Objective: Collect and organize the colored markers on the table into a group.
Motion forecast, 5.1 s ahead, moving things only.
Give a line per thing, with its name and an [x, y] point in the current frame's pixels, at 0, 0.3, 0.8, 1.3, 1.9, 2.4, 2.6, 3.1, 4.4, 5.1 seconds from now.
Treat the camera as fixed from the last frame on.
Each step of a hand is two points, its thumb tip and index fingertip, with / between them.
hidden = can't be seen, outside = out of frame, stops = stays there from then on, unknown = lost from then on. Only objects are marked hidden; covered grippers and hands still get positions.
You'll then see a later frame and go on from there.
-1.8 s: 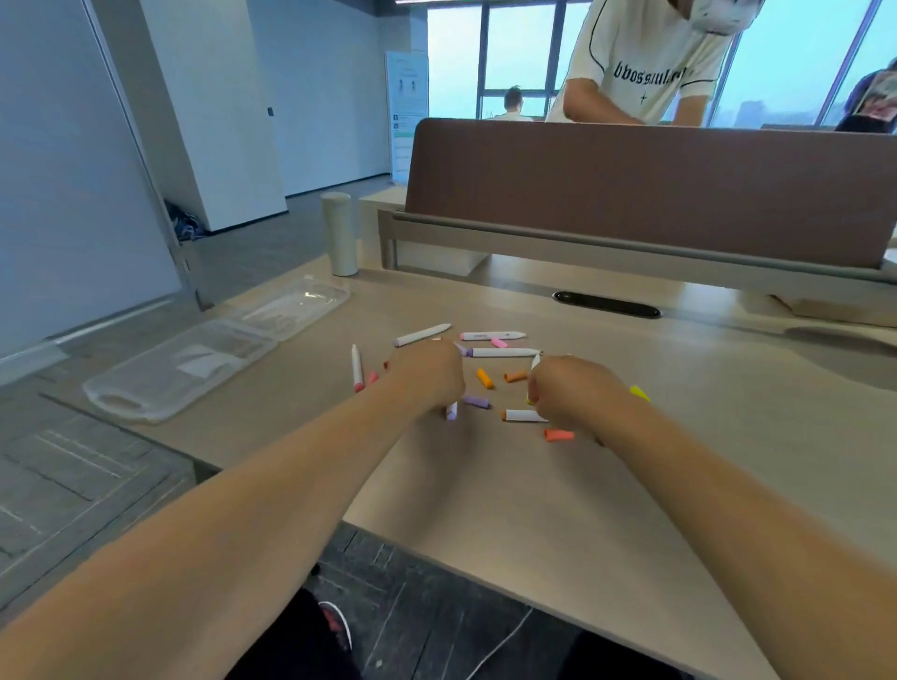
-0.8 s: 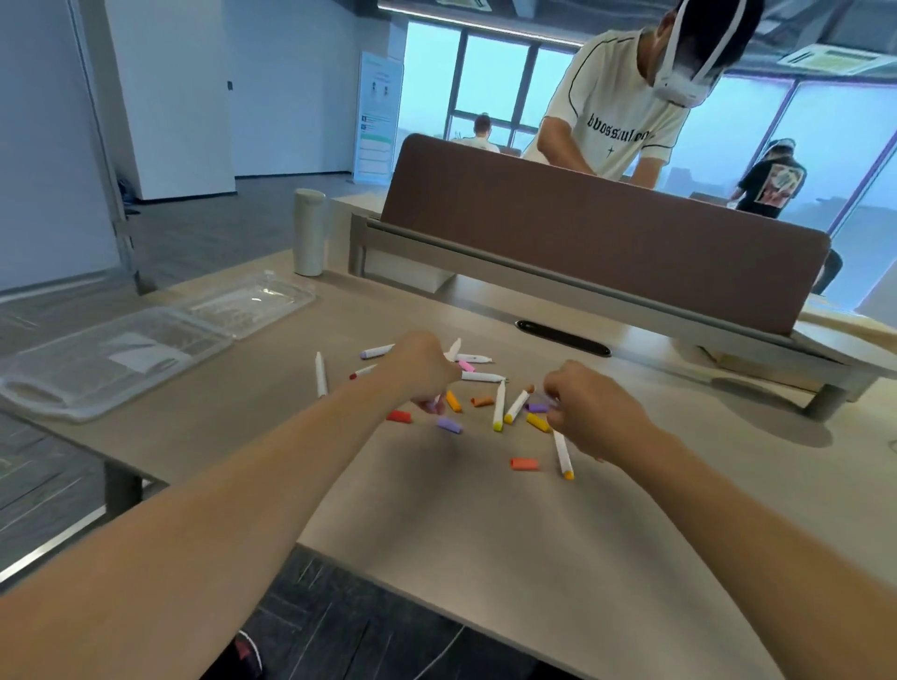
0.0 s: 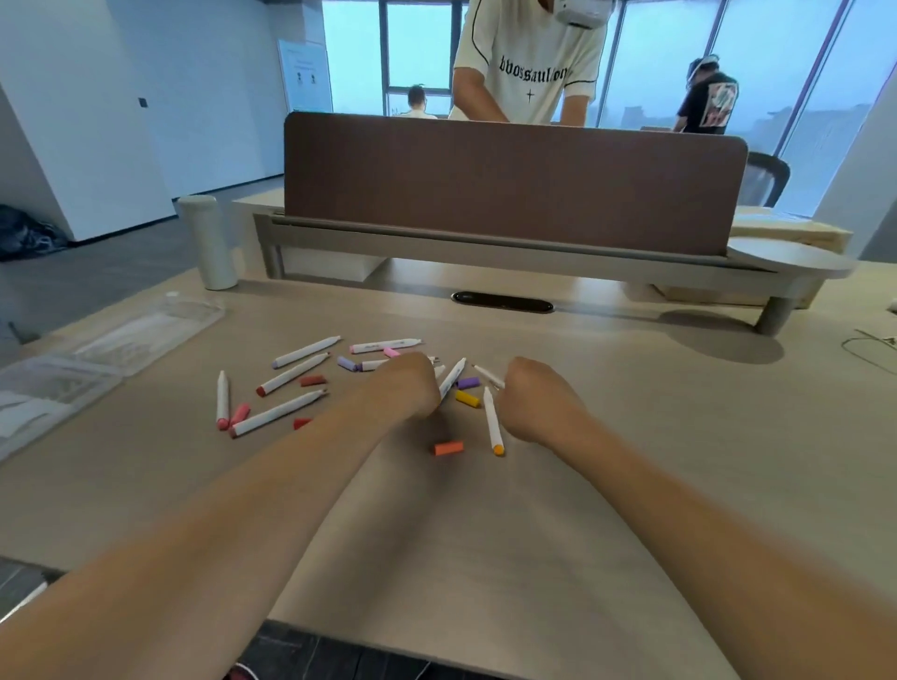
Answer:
bunch of white markers: [417, 368] [439, 374] [430, 339] [452, 343] [464, 364] [341, 320] [262, 318] [211, 363] [302, 337] [305, 346]
bunch of white markers: [491, 377] [492, 385] [505, 368] [496, 372] [515, 367] [425, 348] [360, 341] [266, 373] [375, 323] [362, 341]
white marker with purple end: [373, 365] [373, 365] [373, 365] [373, 365] [373, 365] [373, 365] [373, 365] [373, 365] [373, 365] [361, 379]
left hand: [422, 387]/[412, 372] [427, 395]/[411, 372] [409, 365]/[413, 374] [439, 365]/[432, 350] [448, 386]/[439, 378] [331, 352]/[334, 347] [243, 354]/[252, 363] [220, 383]/[197, 390] [280, 357]/[280, 351] [295, 364]/[285, 357]
right hand: [511, 390]/[513, 392] [505, 419]/[503, 417] [515, 378]/[523, 393] [509, 393]/[517, 387] [512, 382]/[530, 392] [432, 378]/[432, 385] [355, 366]/[358, 372] [272, 394]/[273, 393] [392, 352]/[390, 360] [377, 369]/[378, 362]

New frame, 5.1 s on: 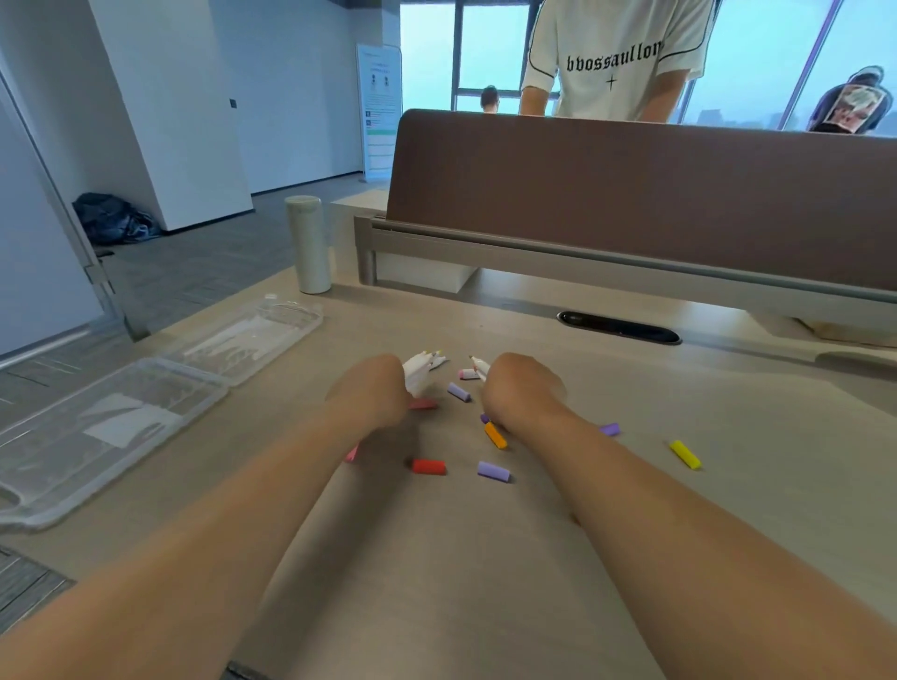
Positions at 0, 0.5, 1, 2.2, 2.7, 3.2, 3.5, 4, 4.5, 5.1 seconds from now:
bunch of white markers: [418, 369] [422, 345] [423, 335] [403, 337] [415, 324] [706, 380] [792, 420] [806, 484] [809, 490] [786, 476]
bunch of white markers: [481, 369] [497, 352] [499, 336] [453, 349] [494, 336] [758, 395] [826, 439] [809, 486] [816, 502] [837, 532]
white marker with periwinkle end: [422, 370] [422, 370] [422, 370] [382, 397] hidden hidden hidden hidden hidden hidden
left hand: [408, 389]/[394, 379] [413, 374]/[403, 367] [395, 353]/[399, 347] [387, 371]/[385, 381] [425, 349]/[409, 354] [714, 425]/[711, 438] [793, 468]/[791, 473] [796, 469]/[817, 500] [813, 453]/[808, 478] [748, 448]/[762, 459]
right hand: [496, 403]/[497, 394] [501, 391]/[507, 389] [499, 368]/[500, 379] [461, 398]/[462, 391] [503, 384]/[503, 382] [782, 444]/[784, 463] [864, 494]/[859, 498] [827, 465]/[851, 501] [863, 487]/[871, 511] [816, 465]/[820, 484]

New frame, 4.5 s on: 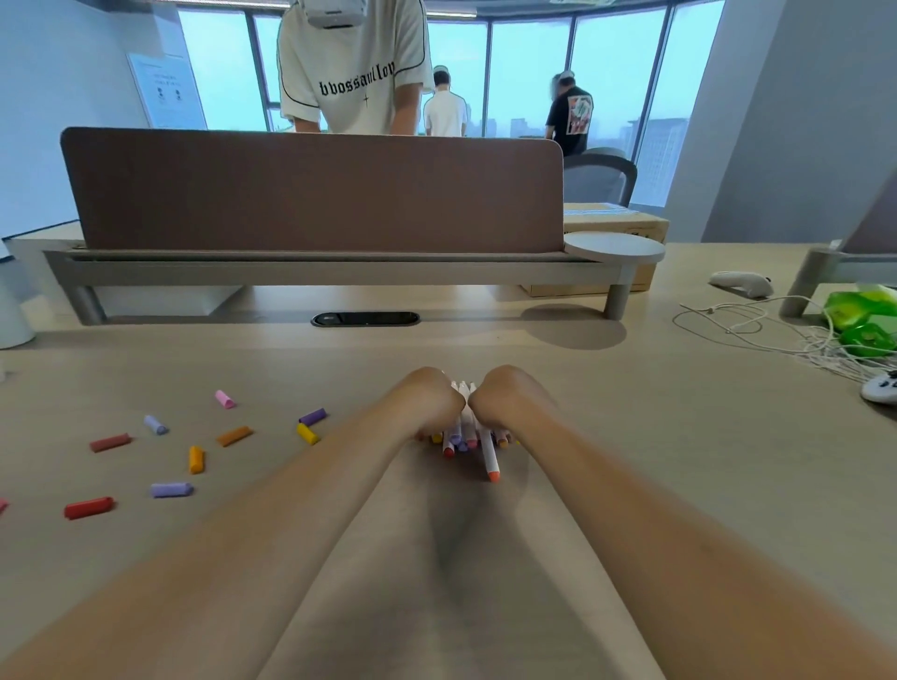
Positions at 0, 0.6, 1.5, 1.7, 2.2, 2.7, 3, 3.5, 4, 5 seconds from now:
bunch of white markers: [482, 428] [485, 445] [496, 416] stops
left hand: [449, 391]/[451, 411] [381, 401]/[370, 408] [290, 454]/[272, 462] [274, 422]/[289, 417] [309, 438]/[299, 426] [270, 427]/[265, 425] [269, 421]/[264, 411] [271, 440]/[267, 439] [235, 453]/[230, 450] [200, 460]/[202, 450]
right hand: [493, 407]/[491, 424] [441, 400]/[449, 414] [357, 410]/[361, 406] [360, 409]/[366, 397] [355, 410]/[352, 403] [304, 420]/[315, 413] [305, 422]/[320, 420] [307, 414]/[311, 410] [280, 414]/[292, 413] [238, 431]/[258, 423]

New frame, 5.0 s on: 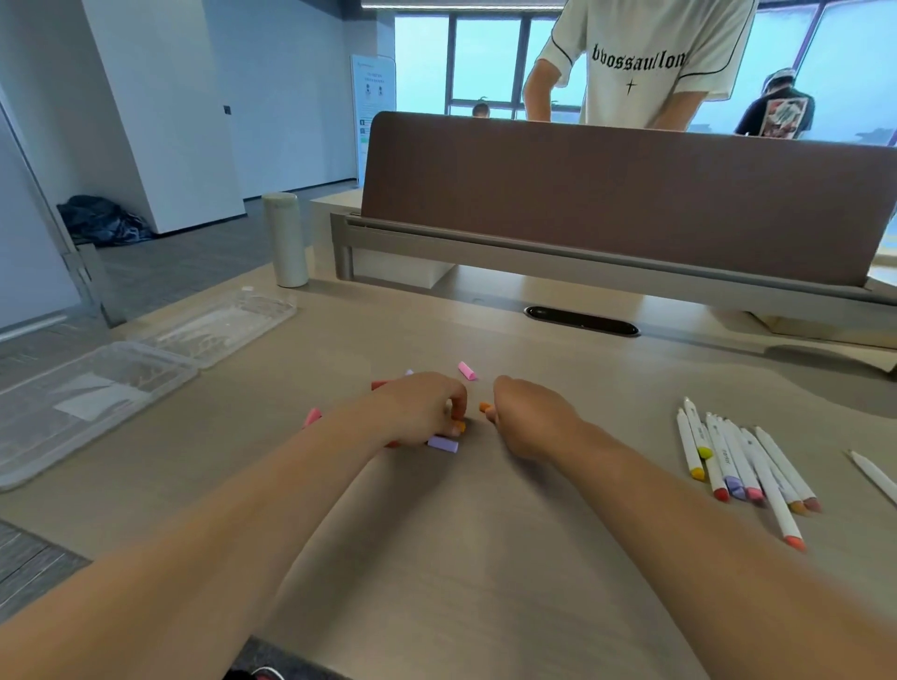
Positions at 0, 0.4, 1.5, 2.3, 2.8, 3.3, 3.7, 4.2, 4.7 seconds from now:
orange marker cap: [457, 426] [422, 398] [343, 380] hidden hidden hidden hidden hidden hidden
tan marker cap: [486, 409] [452, 414] [397, 389] [376, 383] hidden hidden hidden hidden hidden
left hand: [461, 423]/[457, 414] [416, 398]/[423, 386] [343, 377]/[352, 367] [331, 410]/[309, 409] [331, 393]/[322, 392] [354, 387]/[348, 390] [386, 382]/[382, 384] [413, 370]/[415, 359] [432, 377]/[420, 378]
right hand: [489, 405]/[503, 402] [459, 424]/[467, 426] [412, 400]/[404, 395] [386, 388]/[388, 393] [400, 398]/[392, 397] [414, 404]/[403, 397] [439, 406]/[405, 357] [470, 368]/[476, 383] [486, 374]/[485, 369]

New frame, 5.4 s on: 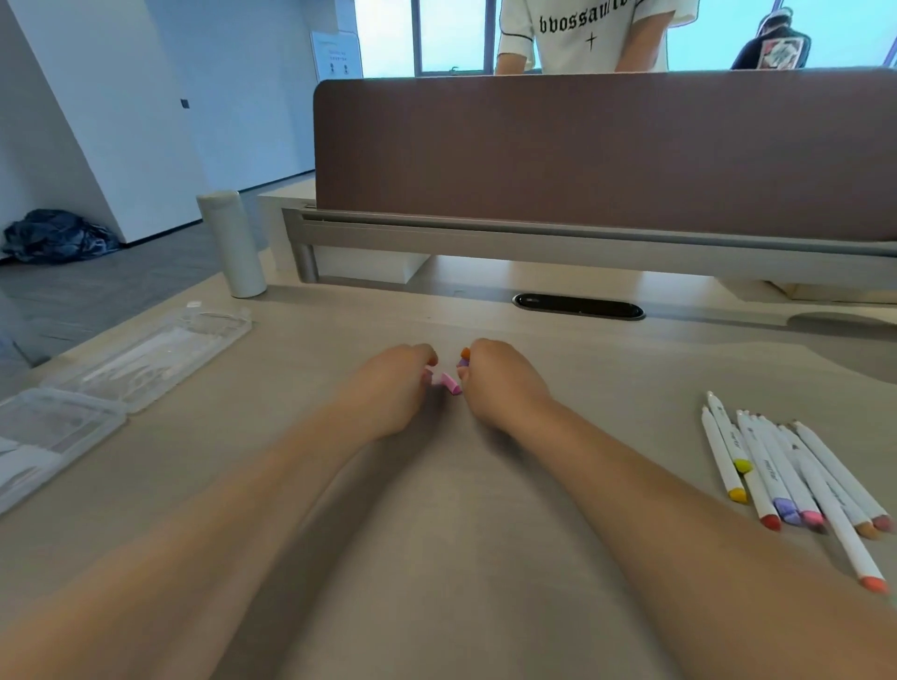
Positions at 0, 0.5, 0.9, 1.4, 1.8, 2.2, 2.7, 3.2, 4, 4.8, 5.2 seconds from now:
tan marker cap: [465, 355] hidden hidden hidden [475, 400] [476, 408] [477, 418] [755, 496] hidden hidden hidden
pink marker cap: [450, 384] [461, 392] [467, 419] [449, 397] hidden hidden hidden hidden hidden [812, 610] [812, 610]
periwinkle marker cap: hidden hidden hidden [433, 435] [435, 437] [437, 438] [439, 439] [653, 486] hidden hidden hidden
left hand: [426, 368]/[430, 356] [464, 383]/[449, 379] [474, 408]/[449, 405] [433, 412]/[430, 401] [427, 430]/[435, 419] [448, 429]/[436, 419] [441, 430]/[421, 440] [677, 481]/[645, 484] [803, 575]/[756, 520] [782, 586]/[771, 474] [792, 588]/[763, 465]
right hand: [461, 372]/[470, 373] [491, 383]/[488, 381] [510, 406]/[502, 404] [513, 416]/[506, 413] [481, 417]/[477, 421] [480, 424]/[480, 431] [481, 431]/[482, 438] [694, 484]/[696, 492] [840, 560]/[819, 530] [814, 556]/[802, 506] [810, 552]/[810, 538]

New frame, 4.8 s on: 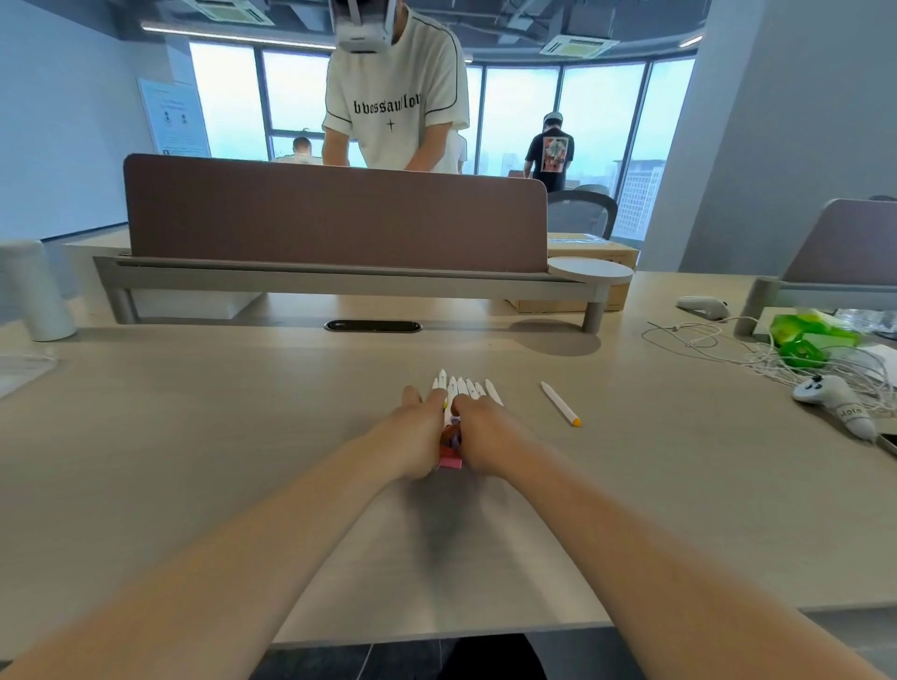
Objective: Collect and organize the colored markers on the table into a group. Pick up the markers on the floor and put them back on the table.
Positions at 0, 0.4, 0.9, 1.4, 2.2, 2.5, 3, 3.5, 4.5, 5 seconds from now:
left hand: [442, 458]/[441, 400] [447, 458]/[438, 396] [443, 455]/[425, 383] [449, 459]/[434, 376] [273, 404]/[287, 391] [104, 500]/[130, 481] outside unknown
right hand: [458, 438]/[459, 416] [456, 437]/[460, 431] [463, 433]/[461, 429] [466, 439]/[462, 425] [321, 400]/[319, 405] [188, 479]/[189, 490] outside unknown

